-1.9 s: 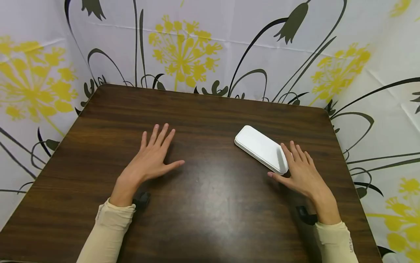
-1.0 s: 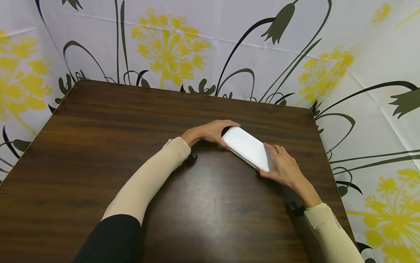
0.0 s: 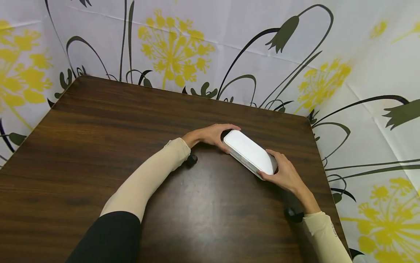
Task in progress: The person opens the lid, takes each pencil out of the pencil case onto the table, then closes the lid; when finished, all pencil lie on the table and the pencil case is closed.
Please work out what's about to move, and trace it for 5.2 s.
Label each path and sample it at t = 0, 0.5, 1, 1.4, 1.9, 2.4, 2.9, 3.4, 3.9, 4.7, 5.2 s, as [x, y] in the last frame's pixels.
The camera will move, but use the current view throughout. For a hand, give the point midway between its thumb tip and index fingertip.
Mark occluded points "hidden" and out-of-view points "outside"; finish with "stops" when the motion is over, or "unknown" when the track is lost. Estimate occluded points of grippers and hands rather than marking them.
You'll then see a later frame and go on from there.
white pencil case lid: [249, 150] [251, 149] [262, 137] [263, 135] stops
black pencil: hidden hidden hidden [251, 149] [251, 149] [251, 149] [251, 149] [251, 149] [253, 150] [232, 174] [225, 182]
right hand: [253, 161] [263, 172] [278, 153] [281, 141] [284, 140] [260, 159] [259, 161] [260, 162] [262, 162] [244, 177] [238, 184]

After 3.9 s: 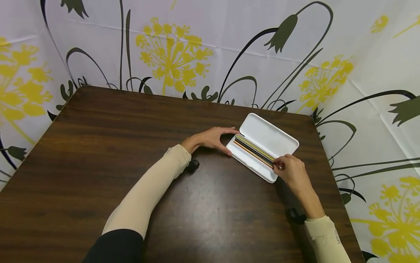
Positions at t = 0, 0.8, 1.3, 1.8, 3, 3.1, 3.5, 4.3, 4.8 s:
black pencil: [256, 152] [236, 178] [230, 187] stops
black pencil: hidden hidden hidden hidden [255, 150] [255, 151] [255, 151] [256, 150] [249, 157]
right hand: [267, 164] [248, 181] [242, 188] [242, 188] [262, 162] [262, 161] [261, 161] [265, 162] [259, 166]

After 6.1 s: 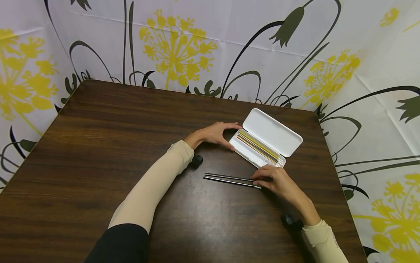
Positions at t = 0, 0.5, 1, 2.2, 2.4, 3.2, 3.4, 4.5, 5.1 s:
black pencil: hidden hidden hidden hidden hidden [260, 140] [260, 141] [235, 176] [234, 179]
right hand: [245, 179] [272, 158] [269, 161] [265, 160] [265, 161] [270, 153] [269, 154] [246, 180] [246, 183]

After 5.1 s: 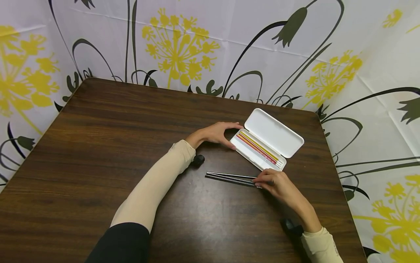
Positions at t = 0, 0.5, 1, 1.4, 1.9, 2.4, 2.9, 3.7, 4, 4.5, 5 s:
red pencil: hidden [257, 148] [257, 148] [257, 148] [256, 148] [257, 149] [257, 150] [250, 160] [245, 165] [236, 177] [236, 176]
right hand: [247, 183] [266, 158] [268, 160] [267, 162] [267, 161] [268, 160] [268, 159] [265, 169] [261, 172] [250, 180] [248, 181]

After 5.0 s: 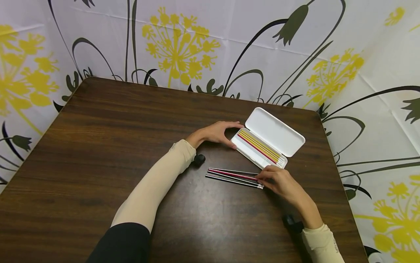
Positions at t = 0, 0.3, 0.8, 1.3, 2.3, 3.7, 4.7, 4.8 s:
yellow pencil: hidden hidden hidden hidden [258, 145] [254, 145] [238, 181] [238, 182]
right hand: [249, 180] [255, 170] [275, 149] [272, 155] [266, 159] [266, 156] [252, 186] [251, 187]

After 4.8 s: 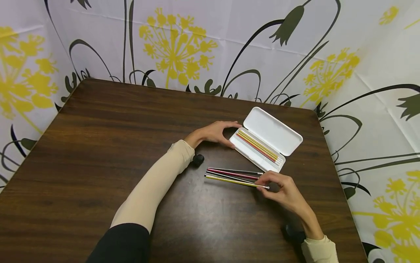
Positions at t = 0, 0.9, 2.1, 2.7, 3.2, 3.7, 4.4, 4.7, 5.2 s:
yellow pencil: hidden hidden [257, 145] [257, 145] [257, 145] [257, 145] [258, 142] [256, 143] [243, 170]
right hand: [249, 187] [246, 188] [267, 157] [264, 159] [263, 158] [263, 158] [267, 155] [267, 155] [257, 178]

